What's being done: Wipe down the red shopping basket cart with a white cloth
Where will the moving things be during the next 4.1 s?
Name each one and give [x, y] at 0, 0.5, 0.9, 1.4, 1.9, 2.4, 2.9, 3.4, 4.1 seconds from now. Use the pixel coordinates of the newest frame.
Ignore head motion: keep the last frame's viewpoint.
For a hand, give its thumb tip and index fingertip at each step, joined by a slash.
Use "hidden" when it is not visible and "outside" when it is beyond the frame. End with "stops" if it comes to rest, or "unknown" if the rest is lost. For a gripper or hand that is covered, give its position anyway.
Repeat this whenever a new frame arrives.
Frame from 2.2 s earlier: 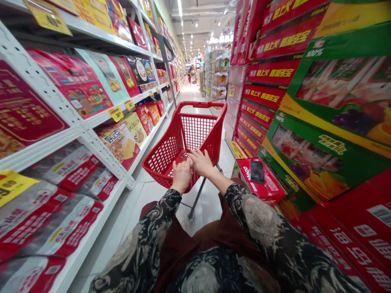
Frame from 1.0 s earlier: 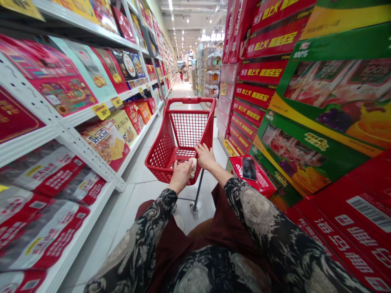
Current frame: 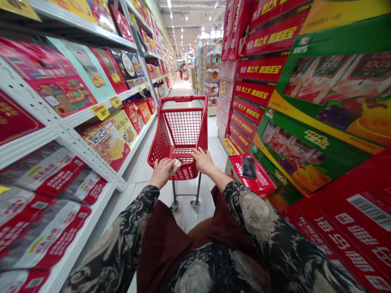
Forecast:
red shopping basket cart: [181, 139] [179, 139] [178, 140] [178, 139] [176, 140] [175, 141] [177, 141] [188, 134] [189, 133]
white cloth: [177, 165] [171, 157] [191, 160] [189, 161] [173, 167] [178, 167] [168, 167] [177, 159] [178, 153]
left hand: [174, 166]/[177, 162] [171, 161]/[172, 153] [189, 166]/[194, 160] [182, 168]/[187, 160] [168, 170]/[174, 162] [172, 171]/[178, 163] [161, 169]/[165, 161] [171, 159]/[175, 154] [173, 157]/[177, 149]
right hand: [196, 159]/[190, 154] [199, 160]/[195, 150] [201, 161]/[197, 151] [200, 163]/[196, 150] [198, 163]/[195, 150] [198, 163]/[194, 153] [198, 163]/[193, 156] [204, 160]/[201, 149] [206, 156]/[203, 145]

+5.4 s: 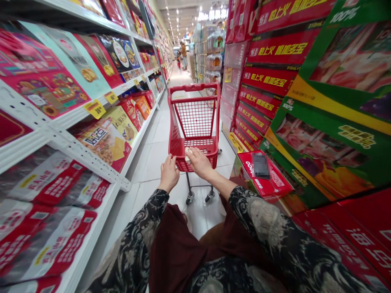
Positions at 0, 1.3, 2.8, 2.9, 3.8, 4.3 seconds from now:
white cloth: [188, 155] [191, 154] [199, 151] [202, 151] [207, 148] [206, 147]
left hand: [176, 169]/[176, 157] [170, 167]/[167, 152] [179, 171]/[181, 156] stops
right hand: [192, 161]/[186, 151] [193, 160]/[188, 151] [203, 161]/[197, 151] [208, 158]/[199, 151] [212, 157]/[203, 149] [210, 155]/[202, 148]

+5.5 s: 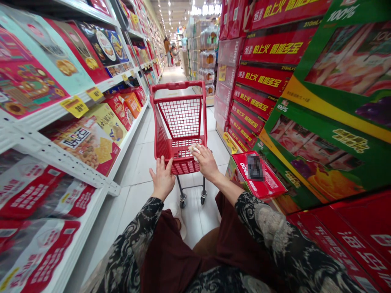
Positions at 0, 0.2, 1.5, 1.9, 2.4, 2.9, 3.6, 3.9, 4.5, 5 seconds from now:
white cloth: [193, 151] [182, 154] [174, 155] [188, 153] [183, 155] [179, 155] [199, 149] [179, 160] [173, 160] [163, 165]
left hand: [171, 173]/[171, 159] [171, 174]/[171, 159] [164, 174]/[161, 160] [164, 174]/[161, 160] [163, 175]/[160, 161] [164, 176]/[161, 161] [165, 176]/[162, 161] [165, 176]/[161, 161] [165, 179]/[158, 161] [157, 186]/[156, 166]
right hand: [197, 158]/[189, 152] [186, 162]/[179, 156] [178, 164]/[171, 157] [192, 160]/[184, 154] [188, 162]/[181, 158] [183, 165]/[176, 160] [203, 157]/[195, 152] [187, 167]/[179, 163] [178, 167]/[169, 162] [173, 172]/[163, 169]

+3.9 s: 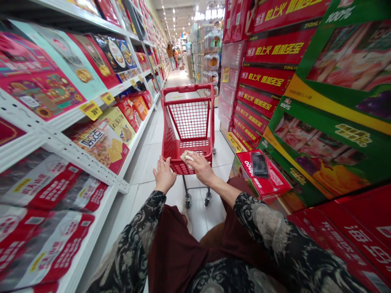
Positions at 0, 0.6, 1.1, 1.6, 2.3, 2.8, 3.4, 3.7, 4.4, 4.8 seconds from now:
white cloth: [186, 156] [180, 156] [171, 160] [177, 163] [169, 180] [165, 166] [168, 168] [172, 168] [184, 165] [193, 167]
left hand: [173, 172]/[169, 158] [173, 174]/[167, 158] [165, 181]/[165, 162] [176, 165]/[178, 161] [172, 176]/[173, 174] [163, 176]/[165, 173] [167, 187]/[166, 178] [168, 188]/[164, 173] [181, 189]/[179, 170] [188, 189]/[185, 171]
right hand: [194, 163]/[186, 159] [185, 163]/[177, 158] [180, 167]/[171, 164] [180, 166]/[178, 158] [173, 188]/[163, 177] [170, 175]/[163, 173] [174, 180]/[171, 177] [180, 175]/[171, 173] [191, 174]/[183, 171] [200, 175]/[191, 171]

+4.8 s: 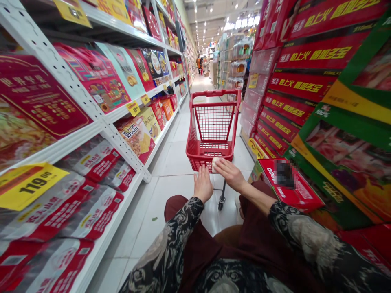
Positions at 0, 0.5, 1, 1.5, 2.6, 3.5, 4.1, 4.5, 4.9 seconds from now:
white cloth: [215, 164] [217, 170] [213, 169] [200, 162] [210, 157] [199, 166] [213, 165] [228, 161] [234, 162]
left hand: [208, 185]/[207, 168] [211, 185]/[210, 168] [204, 184]/[204, 167] [198, 182]/[196, 166] [200, 181]/[197, 164] [196, 181]/[193, 165] [201, 175]/[200, 159] [200, 172]/[201, 157] [198, 171]/[200, 158]
right hand: [221, 173]/[213, 168] [220, 178]/[213, 175] [216, 178]/[210, 175] [204, 173]/[198, 170] [216, 166]/[207, 161] [200, 176]/[196, 174] [220, 171]/[212, 166] [231, 171]/[225, 162] [240, 170]/[237, 159]

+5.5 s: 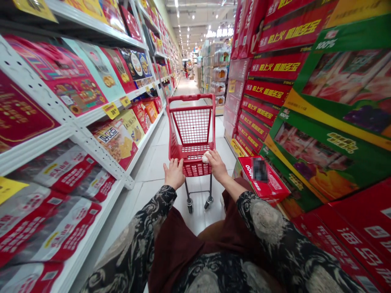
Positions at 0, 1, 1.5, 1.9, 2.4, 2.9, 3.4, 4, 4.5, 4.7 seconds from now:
red shopping basket cart: [192, 137] [180, 137] [175, 139] [172, 140] [174, 140] [177, 141] [177, 142] stops
white cloth: [206, 157] [200, 156] [212, 151] [213, 155] [208, 153] [210, 155] [215, 161] [203, 159] [211, 159] [213, 151]
left hand: [182, 172]/[182, 159] [193, 172]/[193, 157] [197, 167]/[200, 155] [201, 170]/[204, 156] [197, 168]/[199, 153] [207, 162]/[209, 149] [211, 162]/[214, 158] [201, 162]/[204, 159] [210, 161]/[213, 155] [214, 162]/[218, 154]
right hand: [210, 160]/[204, 154] [201, 158]/[197, 153] [214, 153]/[209, 149] [216, 159]/[210, 151] [216, 160]/[211, 147] [213, 159]/[213, 149] [216, 167]/[216, 157] [207, 166]/[207, 158] [222, 164]/[216, 158] [221, 164]/[218, 153]

